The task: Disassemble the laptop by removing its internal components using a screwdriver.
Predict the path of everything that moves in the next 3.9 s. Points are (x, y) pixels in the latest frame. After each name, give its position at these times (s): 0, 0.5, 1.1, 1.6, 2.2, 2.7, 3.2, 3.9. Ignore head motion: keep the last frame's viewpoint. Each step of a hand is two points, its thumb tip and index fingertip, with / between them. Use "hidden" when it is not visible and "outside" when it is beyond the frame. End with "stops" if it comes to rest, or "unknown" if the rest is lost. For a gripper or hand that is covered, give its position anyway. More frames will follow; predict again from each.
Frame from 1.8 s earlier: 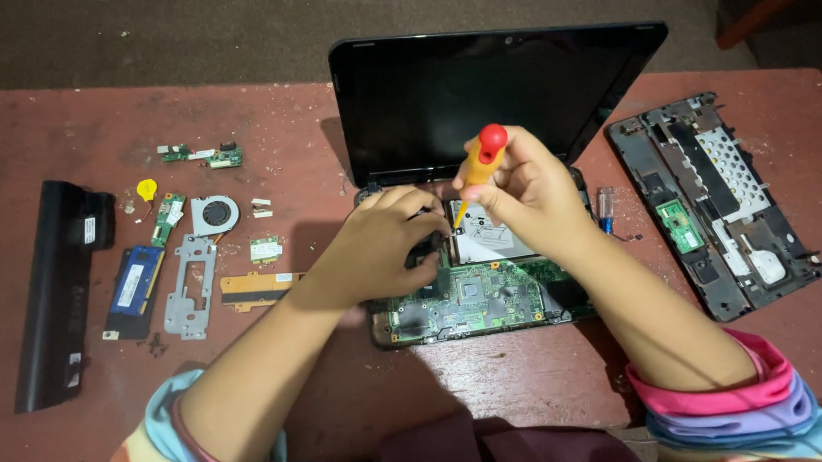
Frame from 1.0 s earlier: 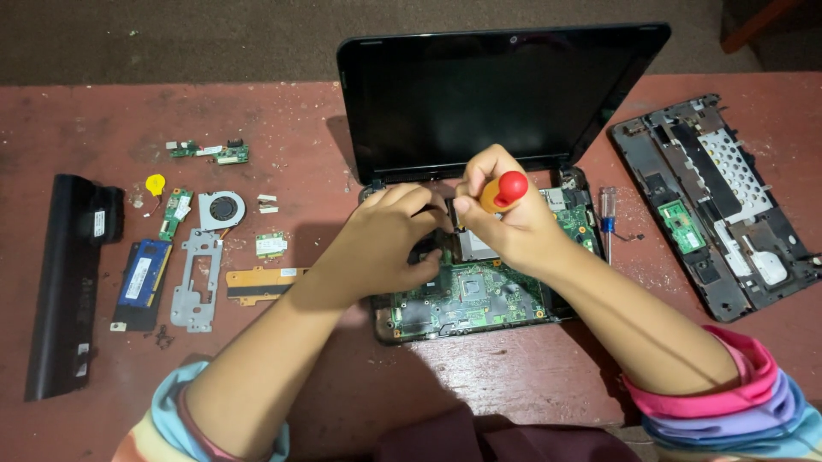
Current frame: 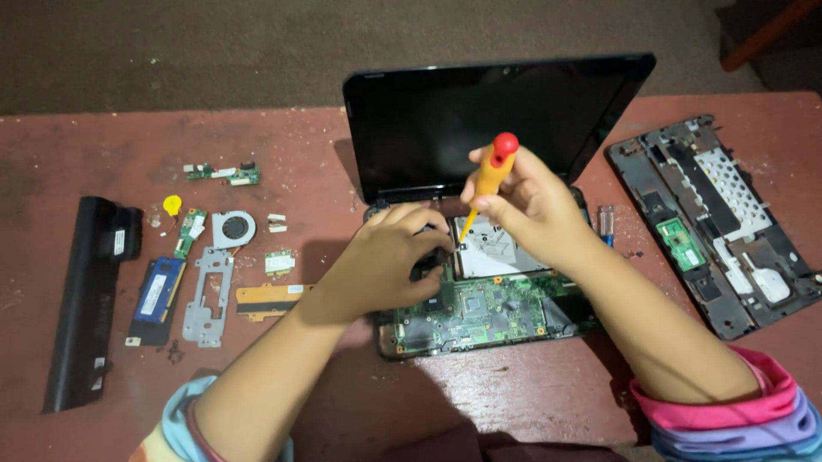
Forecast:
yellow screwdriver with red cap: (488, 182) (491, 216) (502, 216) (535, 197) (580, 182) (639, 208) (632, 210) (631, 202)
hard drive in silver metal caddy: (498, 248) (498, 248) (498, 248) (498, 248) (498, 248) (498, 248) (506, 223) (495, 224)
left hand: (438, 276)/(444, 249) (440, 274)/(440, 244) (439, 273)/(444, 246) (437, 273)/(449, 247) (439, 269)/(448, 257) (455, 268)/(463, 238) (455, 253)/(462, 224) (445, 229)/(448, 222)
right hand: (477, 201)/(473, 156) (468, 221)/(476, 202) (477, 227)/(484, 207) (515, 198)/(528, 180) (564, 179)/(582, 162) (637, 191)/(666, 175) (649, 187)/(654, 186) (654, 176)/(662, 176)

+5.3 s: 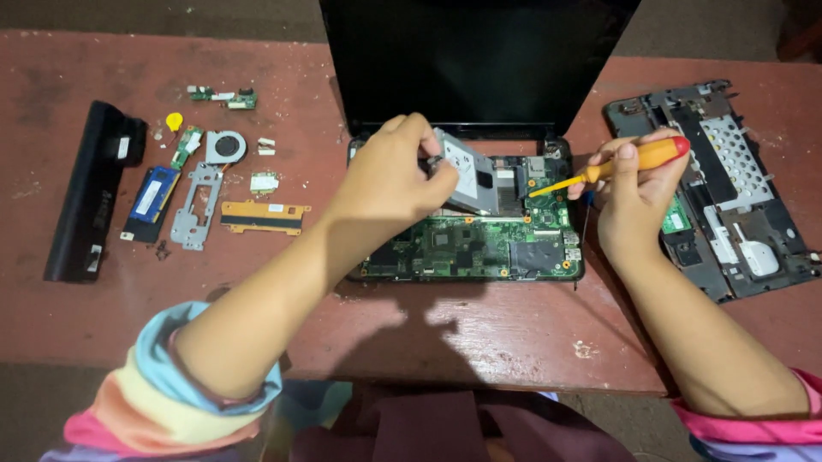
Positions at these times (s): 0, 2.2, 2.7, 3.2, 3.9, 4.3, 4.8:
yellow screwdriver with red cap: (606, 171) (737, 159) (732, 164) (714, 129) (688, 53) (684, 49) (729, 68)
hard drive in silver metal caddy: (465, 173) (480, 194) (474, 188) (464, 163) stops
left hand: (444, 167)/(432, 161) (465, 144)/(501, 121) (454, 127)/(488, 127) (452, 113)/(459, 111) (453, 112)/(463, 101) (456, 107)/(465, 94) (462, 111)/(457, 99)
right hand: (627, 146)/(642, 146) (735, 167)/(733, 151) (767, 190)/(749, 160) (735, 116)/(720, 114) (750, 32)/(724, 4) (722, 46)/outside (751, 89)/(782, 59)

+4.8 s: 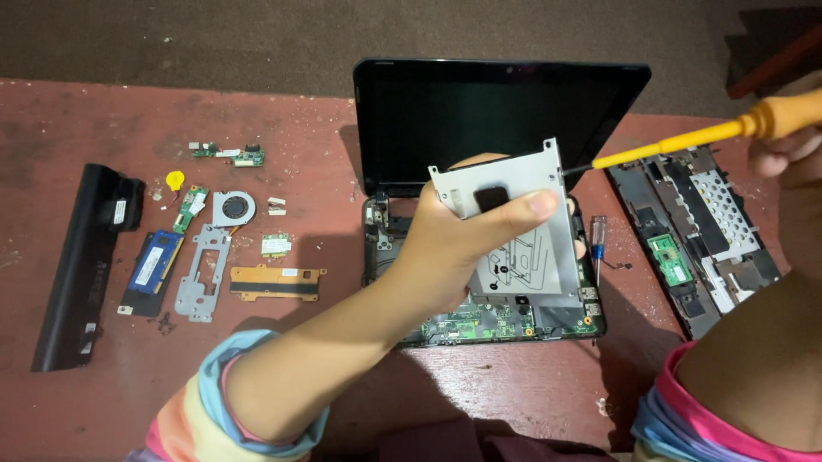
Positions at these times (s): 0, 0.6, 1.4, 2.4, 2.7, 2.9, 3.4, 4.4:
yellow screwdriver with red cap: (748, 126) (702, 135) (592, 168) (592, 177) (587, 168) (587, 174) (584, 172) (589, 167)
hard drive in silver metal caddy: (511, 231) (497, 222) (456, 217) stops
left hand: (550, 206)/(534, 186) (528, 198)/(521, 186) (483, 196)/(480, 185) (491, 206)/(470, 181) (486, 202)/(485, 192) (488, 203)/(483, 192) (486, 205)/(471, 185) (489, 199)/(480, 179)
right hand: (771, 147)/(800, 120) (807, 99)/(797, 46) (638, 166)/(646, 122) (661, 146)/(650, 158) (633, 162)/(647, 134) (636, 168)/(646, 158) (640, 164)/(636, 139) (634, 163)/(643, 144)

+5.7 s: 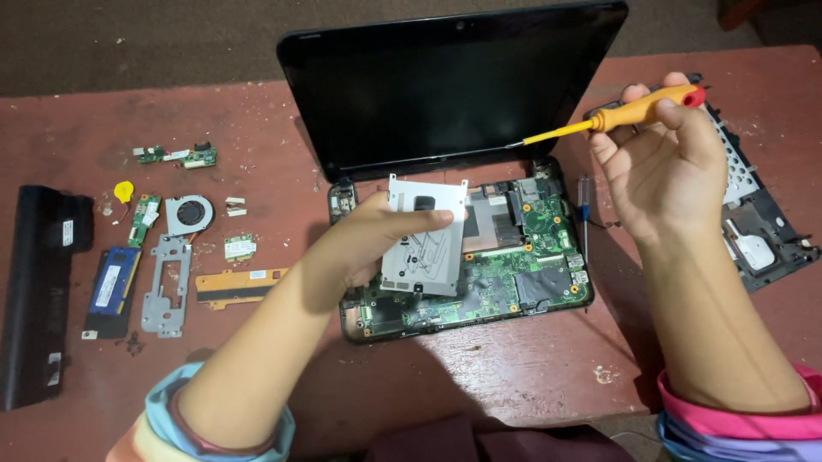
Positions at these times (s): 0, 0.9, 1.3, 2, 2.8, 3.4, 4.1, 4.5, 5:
yellow screwdriver with red cap: (609, 119) (608, 118) (636, 133) (576, 208) (575, 200) (556, 184) (544, 166) (538, 154) (540, 157)
hard drive in silver metal caddy: (424, 236) (424, 237) (399, 171) (407, 173) (394, 160) (394, 160) (378, 151) stops
left hand: (458, 217)/(449, 204) (447, 230)/(428, 211) (396, 158)/(422, 149) (427, 212)/(408, 138) (423, 196)/(387, 131) (422, 194)/(389, 132) (413, 182)/(375, 125) (407, 176)/(369, 121) (411, 177)/(369, 121)
right hand: (659, 105)/(672, 87) (664, 102)/(674, 84) (710, 113)/(725, 79) (650, 215)/(621, 183) (637, 211)/(651, 152) (648, 173)/(633, 154) (638, 145)/(618, 140) (589, 132)/(587, 96) (626, 124)/(599, 126)

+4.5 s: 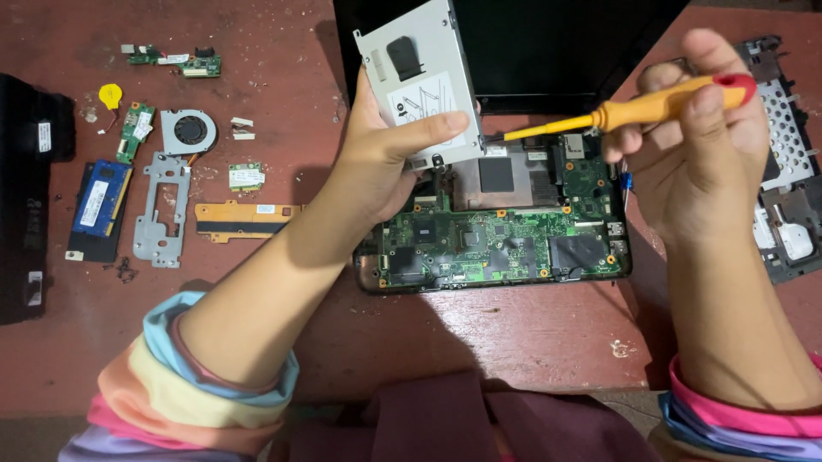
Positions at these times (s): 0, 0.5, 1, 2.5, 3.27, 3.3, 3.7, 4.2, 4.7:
right hand: (697, 94)/(691, 49) (749, 88)/(704, 88) (694, 101)/(719, 56) (683, 115)/(702, 80) (688, 120)/(701, 67) (687, 114)/(703, 68) (703, 68)/(670, 71) (752, 77)/(679, 76) (742, 76)/(669, 81)

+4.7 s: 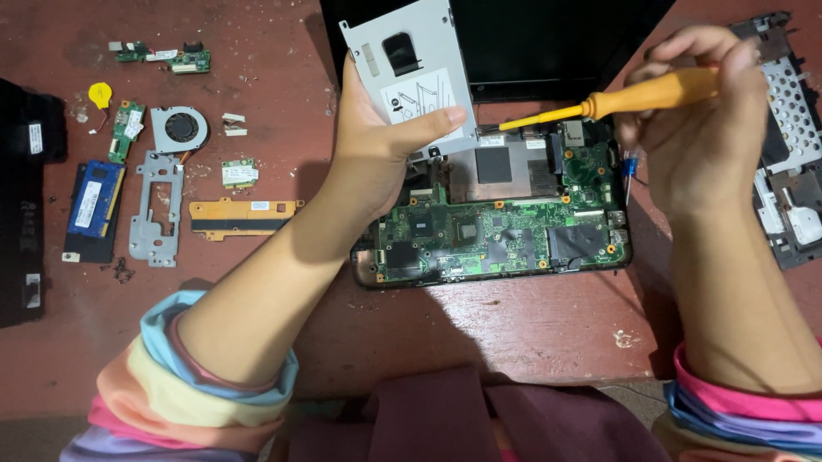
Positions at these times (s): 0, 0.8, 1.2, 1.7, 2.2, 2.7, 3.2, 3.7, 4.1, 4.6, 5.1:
yellow screwdriver with red cap: (605, 104) (619, 96) (613, 101) (607, 103) (625, 95) (637, 82) (707, 54) (716, 77) (680, 110) (673, 107) (659, 91)
hard drive in silver metal caddy: (412, 80) (425, 86) (460, 124) (465, 124) (462, 119) (461, 117) (498, 133) (463, 134) (442, 154) (450, 159) (441, 147)
left hand: (458, 117)/(397, 38) (462, 130)/(413, 52) (474, 168)/(495, 87) (485, 169)/(493, 86) (483, 161)/(491, 94) (482, 157)/(484, 90) (487, 167)/(487, 123) (463, 122)/(454, 104) (463, 124)/(455, 95) (476, 134)/(457, 98) (474, 123)/(460, 99)
right hand: (742, 52)/(666, 61) (702, 83)/(697, 59) (695, 83)/(687, 64) (690, 87)/(677, 69) (712, 67)/(704, 56) (719, 73)/(719, 50) outside/(755, 49) outside/(765, 35) (816, 128)/(730, 78) (809, 120)/(756, 67) (777, 114)/(751, 70)

